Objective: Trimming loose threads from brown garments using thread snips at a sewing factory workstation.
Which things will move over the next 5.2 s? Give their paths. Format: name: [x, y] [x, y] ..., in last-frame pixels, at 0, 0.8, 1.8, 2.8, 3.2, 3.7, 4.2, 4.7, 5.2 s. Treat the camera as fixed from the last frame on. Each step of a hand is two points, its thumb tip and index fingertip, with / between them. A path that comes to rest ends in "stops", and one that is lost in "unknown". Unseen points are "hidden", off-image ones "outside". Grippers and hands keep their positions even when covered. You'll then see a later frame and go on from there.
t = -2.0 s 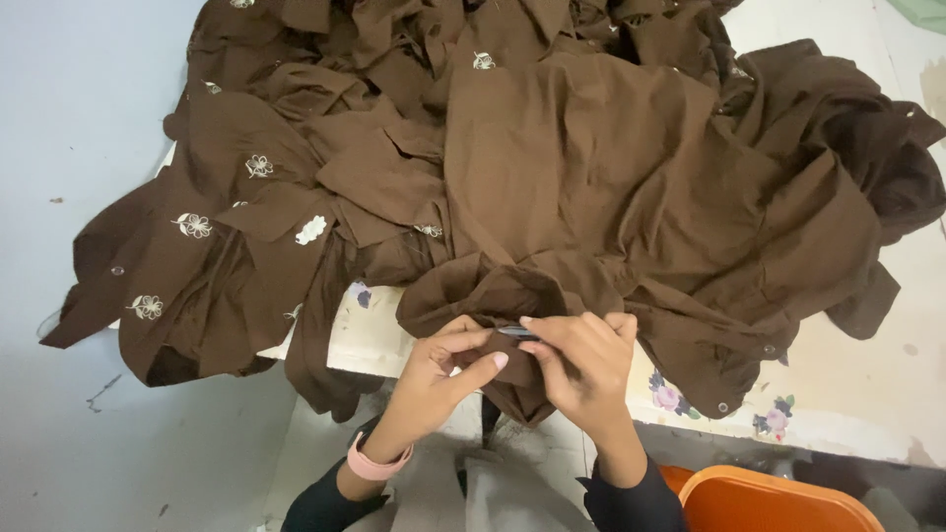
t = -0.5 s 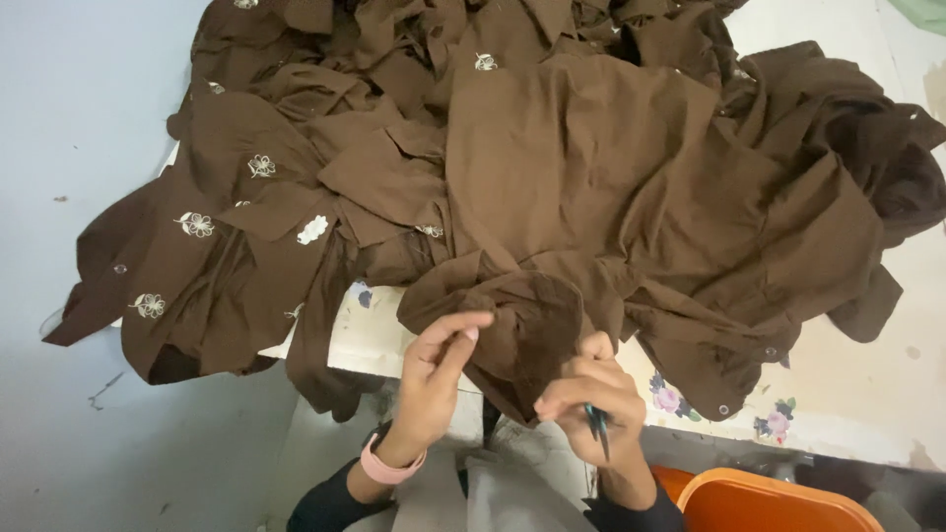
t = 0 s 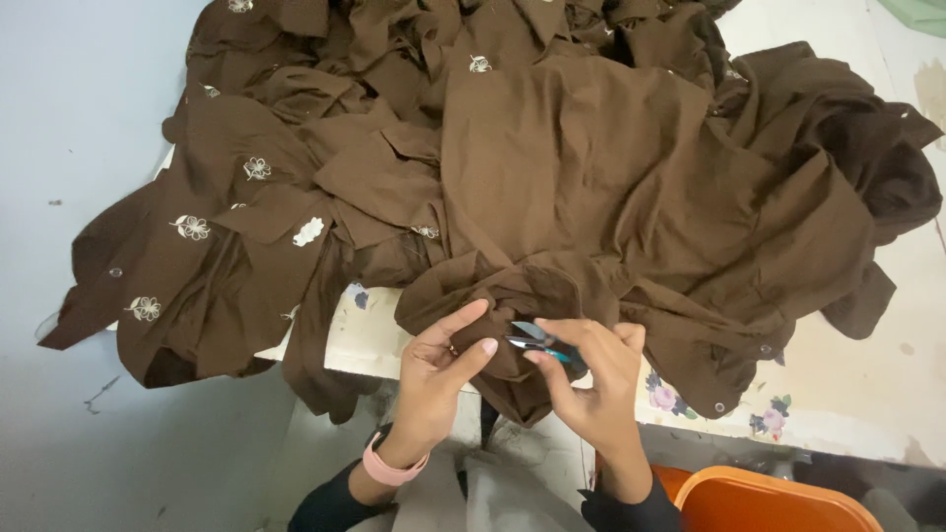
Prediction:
teal-handled thread snips: [540, 343] [545, 378] [562, 342] [563, 385] [538, 457] [540, 356] [540, 354] [574, 328] [564, 367]
left hand: [489, 346]/[484, 303] [499, 353]/[478, 290] [492, 357]/[472, 319] [498, 354]/[462, 288] [496, 352]/[458, 282] [499, 358]/[467, 289] [495, 358]/[467, 298] [451, 337]/[416, 299] [481, 346]/[466, 309]
right hand: [531, 346]/[539, 333] [521, 346]/[516, 334] [523, 330]/[527, 324] [526, 383]/[536, 365] [543, 427]/[498, 447] [539, 354]/[534, 347] [534, 353]/[529, 348] [530, 315]/[534, 328] [526, 341]/[530, 337]

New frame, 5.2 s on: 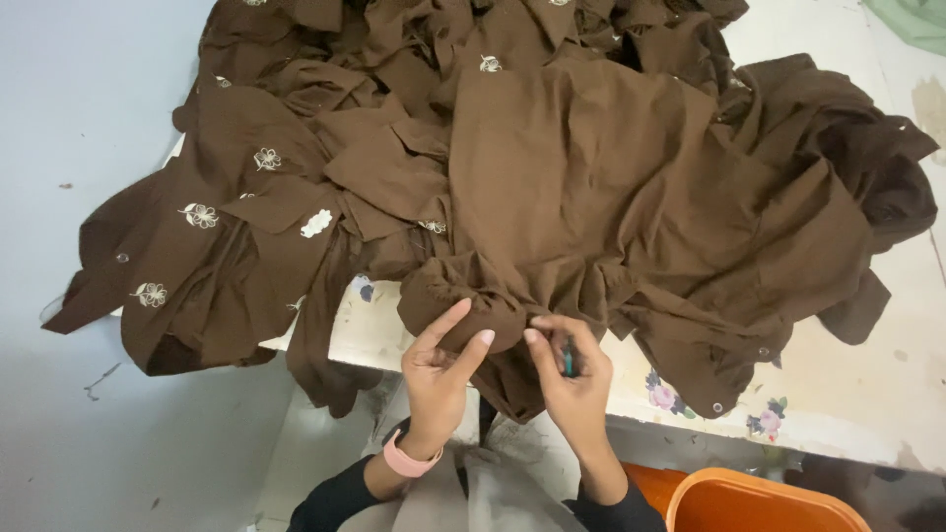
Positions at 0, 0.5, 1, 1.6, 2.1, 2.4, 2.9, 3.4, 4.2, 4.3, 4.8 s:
teal-handled thread snips: [568, 359] [593, 369] [560, 392] [551, 439] [531, 351] [523, 342] [566, 348] [536, 376] [542, 344] stops
left hand: [485, 338]/[471, 302] [485, 335]/[471, 301] [497, 345]/[476, 295] [503, 352]/[488, 305] [495, 348]/[475, 359] [500, 351]/[476, 363] [490, 337]/[456, 319] [505, 348]/[494, 305] [503, 343]/[482, 288] stops
right hand: [531, 333]/[535, 329] [541, 370]/[540, 378] [520, 351]/[521, 342] [513, 420]/[517, 432] [527, 350]/[535, 339] [528, 338]/[526, 337] [523, 336]/[529, 335] [525, 341]/[519, 347] [535, 339]/[537, 338] stops

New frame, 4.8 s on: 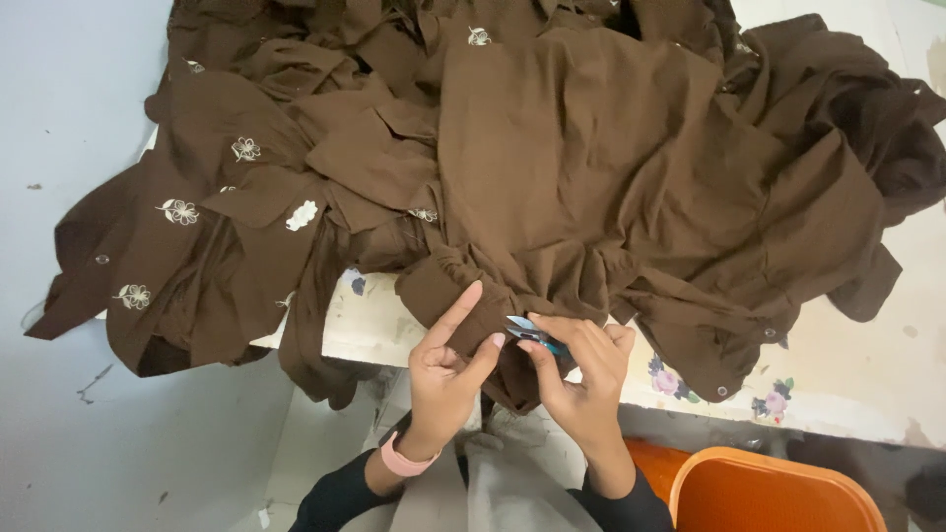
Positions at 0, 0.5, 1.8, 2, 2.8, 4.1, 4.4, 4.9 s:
teal-handled thread snips: [537, 335] [536, 333] [548, 383] [583, 397] [535, 351] [554, 363] [570, 340] [547, 321]
left hand: [498, 340]/[476, 287] [502, 344]/[482, 292] [486, 341]/[477, 285] [469, 334]/[453, 277] [480, 342]/[464, 283] [442, 330]/[442, 281] [490, 346]/[491, 330] [473, 318]/[494, 309]
right hand: [530, 333]/[531, 330] [532, 329]/[531, 328] [518, 357]/[526, 346] [553, 372]/[545, 365] [526, 348]/[521, 345] [523, 330]/[516, 335] [535, 318]/[528, 322] [528, 327]/[536, 304]

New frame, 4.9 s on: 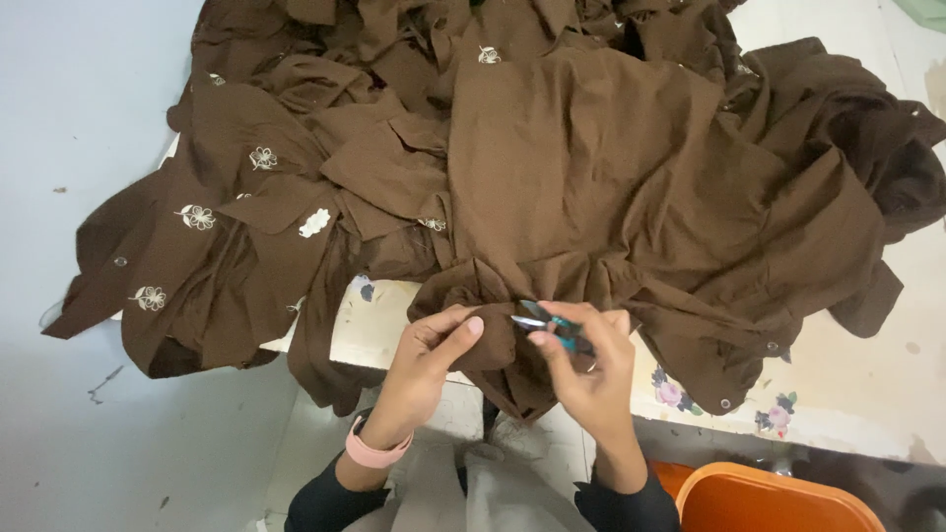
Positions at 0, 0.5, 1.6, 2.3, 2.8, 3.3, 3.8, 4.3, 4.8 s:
teal-handled thread snips: [551, 327] [537, 324] [615, 367] [586, 346] [591, 347] [574, 348] [613, 407] [557, 350] [549, 354]
left hand: [480, 322]/[500, 315] [484, 329]/[504, 320] [495, 366]/[512, 341] [515, 377]/[540, 331] [522, 374]/[531, 307] [520, 370]/[523, 301] [491, 363]/[498, 305] [498, 360]/[498, 300] [504, 363]/[502, 297]
right hand: [533, 332]/[541, 310] [528, 325]/[528, 322] [582, 353]/[580, 348] [561, 324]/[569, 314] [590, 340]/[595, 329] [582, 347]/[581, 334] [569, 383]/[566, 392] [577, 345]/[566, 341] [558, 351]/[555, 343]

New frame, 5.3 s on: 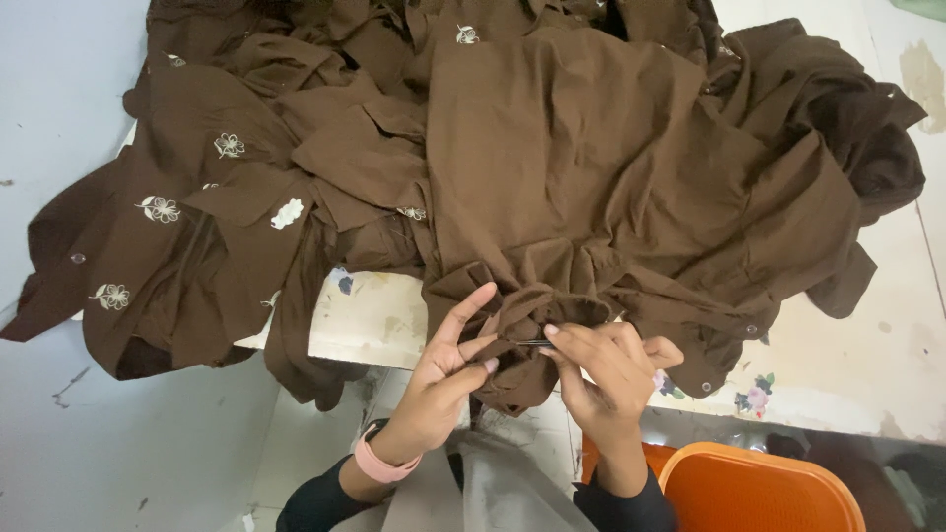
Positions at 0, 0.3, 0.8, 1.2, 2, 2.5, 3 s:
teal-handled thread snips: [538, 343] [541, 344] [531, 347] [524, 346] [543, 401] [625, 425] [612, 359]
left hand: [495, 362]/[492, 286] [496, 361]/[492, 285] [497, 363]/[488, 286] [500, 365]/[491, 292] [505, 367]/[476, 273] [478, 353]/[448, 259] [459, 346]/[449, 250]
right hand: [558, 333]/[550, 331] [578, 330]/[554, 329] [570, 337]/[550, 333] [554, 342]/[542, 334] [510, 360]/[515, 362] [583, 408]/[581, 427] [553, 337]/[574, 290]

